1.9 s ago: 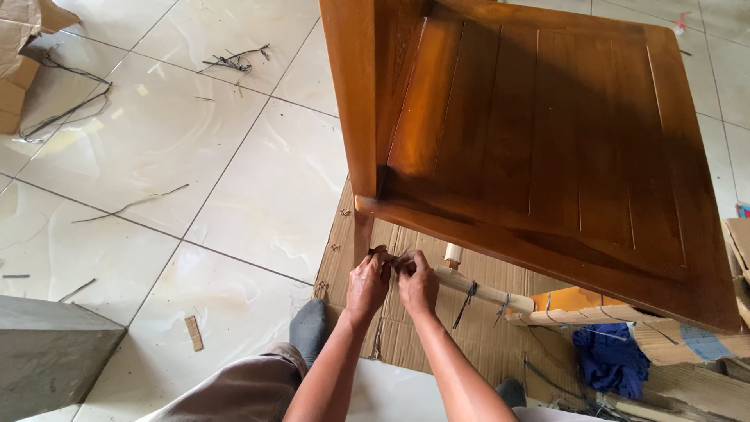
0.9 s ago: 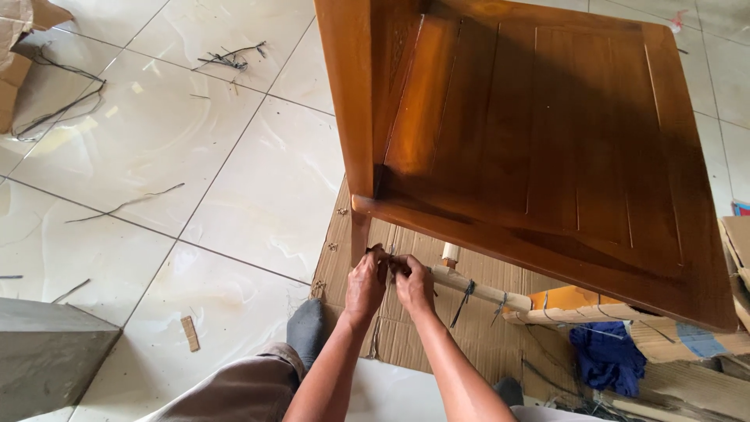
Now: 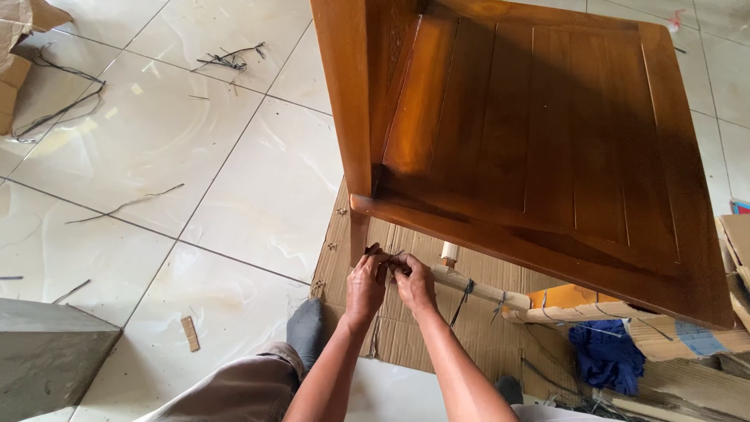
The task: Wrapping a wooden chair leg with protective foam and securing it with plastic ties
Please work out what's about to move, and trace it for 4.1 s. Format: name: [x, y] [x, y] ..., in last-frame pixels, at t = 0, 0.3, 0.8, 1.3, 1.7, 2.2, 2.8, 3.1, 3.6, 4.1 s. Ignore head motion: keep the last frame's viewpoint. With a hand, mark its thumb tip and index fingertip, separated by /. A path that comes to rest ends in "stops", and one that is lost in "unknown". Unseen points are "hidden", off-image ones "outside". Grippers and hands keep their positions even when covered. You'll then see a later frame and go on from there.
black plastic tie: [390, 260] [390, 260] [391, 260] [392, 260] [389, 262] [389, 264] [390, 270] [389, 271] [388, 273] [438, 284]
left hand: [385, 266]/[388, 261] [385, 266]/[387, 262] [385, 267]/[387, 259] [387, 267]/[389, 263] [386, 265]/[387, 262] [384, 267]/[379, 260] [381, 264]/[377, 262] [383, 260]/[377, 260] [382, 260]/[379, 260] [373, 251]/[376, 254]
right hand: [396, 267]/[388, 261] [397, 267]/[389, 263] [394, 269]/[388, 263] [397, 271]/[389, 264] [393, 271]/[387, 266] [390, 272]/[391, 268] [393, 286]/[397, 282] [398, 298]/[395, 293] [391, 311]/[393, 314] [437, 296]/[435, 296]

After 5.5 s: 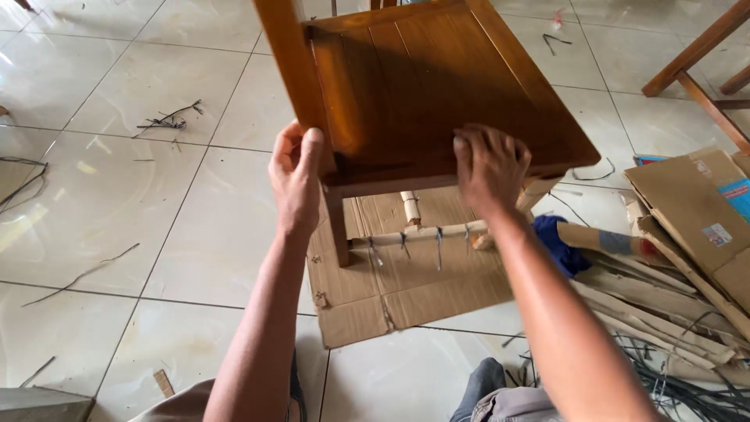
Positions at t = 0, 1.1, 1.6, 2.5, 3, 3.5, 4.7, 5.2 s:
wooden chair: [404, 111] [429, 115] [393, 133] stops
flat cardboard mat: [410, 270] [422, 279] [399, 260] stops
folded cardboard wrapping strip: [650, 328] [650, 328] [650, 328] [650, 328] [627, 311] [647, 322] [500, 294] [408, 297]
left hand: [322, 131]/[317, 123] [356, 199]/[331, 175] [398, 290]/[405, 292] [448, 365]/[444, 368] [450, 366]/[446, 369] [453, 365]/[450, 367] [406, 276]/[411, 280] [426, 317]/[413, 278]
right hand: [454, 139]/[461, 134] [481, 152]/[476, 137] [460, 250]/[466, 227] [566, 325]/[571, 317] [563, 323]/[564, 322] [586, 289]/[598, 280] [442, 342]/[442, 341] [402, 334]/[408, 333]

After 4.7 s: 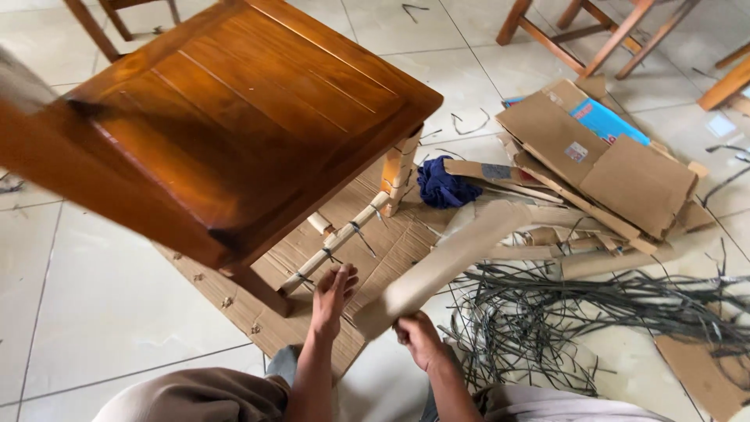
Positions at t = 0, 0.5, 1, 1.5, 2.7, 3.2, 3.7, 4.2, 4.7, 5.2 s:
folded cardboard wrapping strip: [439, 270] [354, 288] [285, 277] [292, 262] [289, 263] [301, 272] stops
black plastic tie: hidden hidden hidden hidden hidden hidden [486, 323] [461, 316] [448, 308] [433, 297]
left hand: [346, 268]/[355, 271] [363, 301]/[350, 268] [297, 290]/[277, 272] [311, 263]/[281, 248] [312, 265]/[273, 252] [350, 308]/[320, 312] [412, 315]/[410, 314] [421, 322]/[419, 319] [418, 320]/[415, 319] [426, 301]/[429, 303]
right hand: [396, 325]/[395, 324] [362, 326]/[367, 325] [307, 316]/[307, 296] [311, 296]/[308, 280] [356, 321]/[362, 311] [395, 317]/[401, 310] [492, 327]/[498, 321] [465, 320]/[464, 313] [451, 305]/[465, 301] [442, 295]/[436, 297]

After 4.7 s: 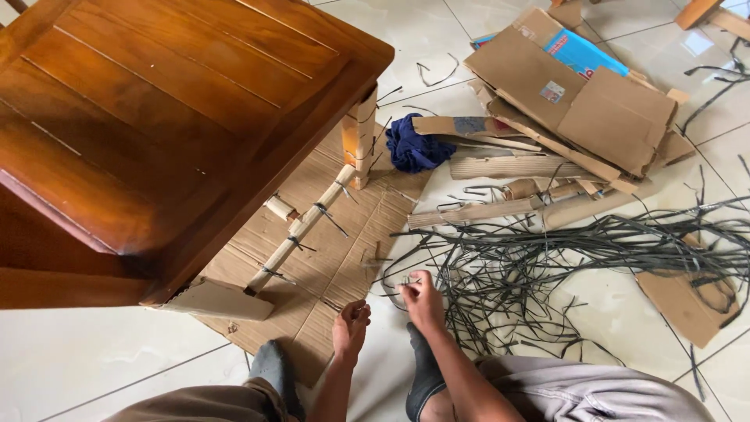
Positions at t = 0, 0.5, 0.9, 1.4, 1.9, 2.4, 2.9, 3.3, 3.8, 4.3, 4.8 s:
folded cardboard wrapping strip: [217, 300] [217, 300] [217, 300] [217, 300] [217, 291] [217, 267] [212, 283] [202, 281] [192, 285] [192, 289] [186, 291]
black plastic tie: [396, 287] [375, 285] [360, 302] [315, 294] [245, 257] [226, 264] [211, 278] [173, 287] [171, 287] [168, 283] [164, 280]
left hand: [367, 309]/[366, 306] [368, 292]/[373, 290] [346, 287]/[349, 291] [325, 301]/[326, 305] [224, 310]/[153, 320] [207, 279]/[161, 255] [208, 296]/[185, 268] [201, 289]/[194, 269] [186, 296]/[169, 245] [140, 271]/[160, 257] [138, 267]/[155, 262]
right hand: [398, 284]/[412, 274] [383, 282]/[378, 285] [373, 316]/[373, 320] [312, 298]/[314, 295] [249, 278]/[248, 272] [234, 271]/[224, 257] [219, 271]/[202, 261] [169, 300]/[181, 280] [149, 315]/[172, 278] [162, 296]/[166, 276] [163, 299]/[172, 281]

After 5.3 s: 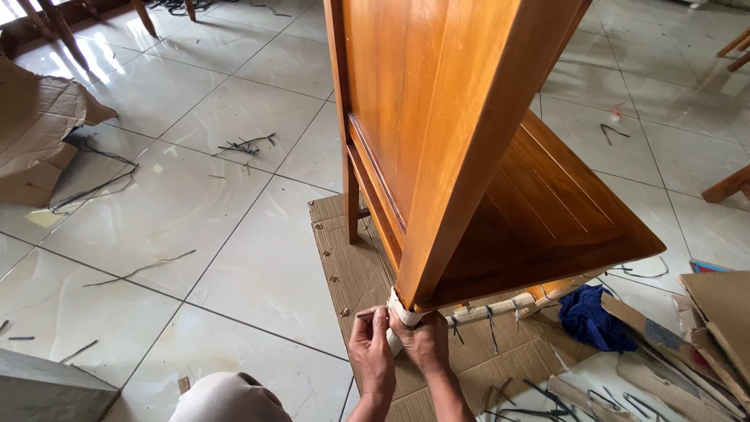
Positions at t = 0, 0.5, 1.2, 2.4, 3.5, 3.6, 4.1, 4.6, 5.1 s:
black plastic tie: [393, 312] [389, 313] [398, 318] [395, 333] [399, 320] stops
left hand: [381, 314]/[386, 312] [380, 318]/[386, 315] [391, 324]/[397, 322] [391, 338]/[393, 339] [391, 328]/[393, 330] [393, 330]/[394, 330] stops
right hand: [390, 317]/[399, 308] [388, 320]/[409, 298] [405, 326]/[418, 318] [395, 354]/[395, 360] [398, 329]/[393, 336] [402, 331]/[396, 338] [411, 345]/[406, 342] [408, 348]/[408, 337] [409, 341]/[405, 331]

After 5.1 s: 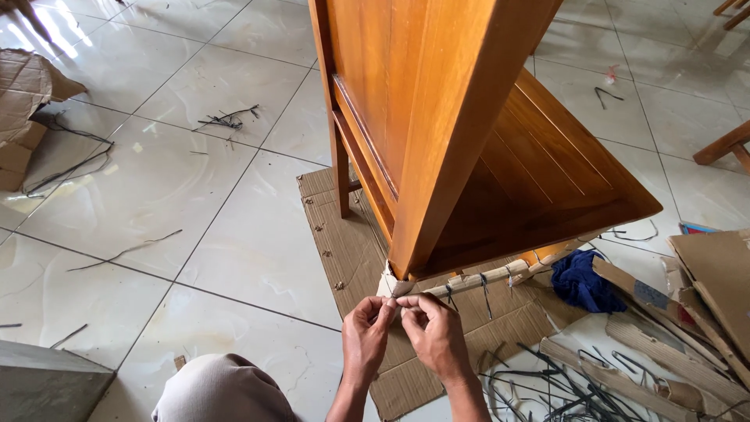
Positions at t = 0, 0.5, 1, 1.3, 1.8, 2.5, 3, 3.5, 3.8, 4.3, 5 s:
left hand: [390, 304]/[394, 310] [389, 305]/[392, 308] [389, 304]/[390, 304] [385, 301]/[390, 306] [388, 296]/[393, 303] [388, 301]/[392, 298] [390, 307]/[392, 300] [379, 293]/[379, 297] [377, 294]/[382, 296] [378, 298]/[385, 295] [394, 308]/[393, 309]
right hand: [405, 316]/[401, 307] [404, 317]/[398, 300] [401, 317]/[396, 307] [399, 312]/[398, 305] [399, 311]/[399, 305] [403, 311]/[399, 301] [400, 308]/[399, 305] [410, 306]/[415, 306] [412, 303]/[416, 303] [411, 307]/[407, 306] [394, 311]/[395, 297]

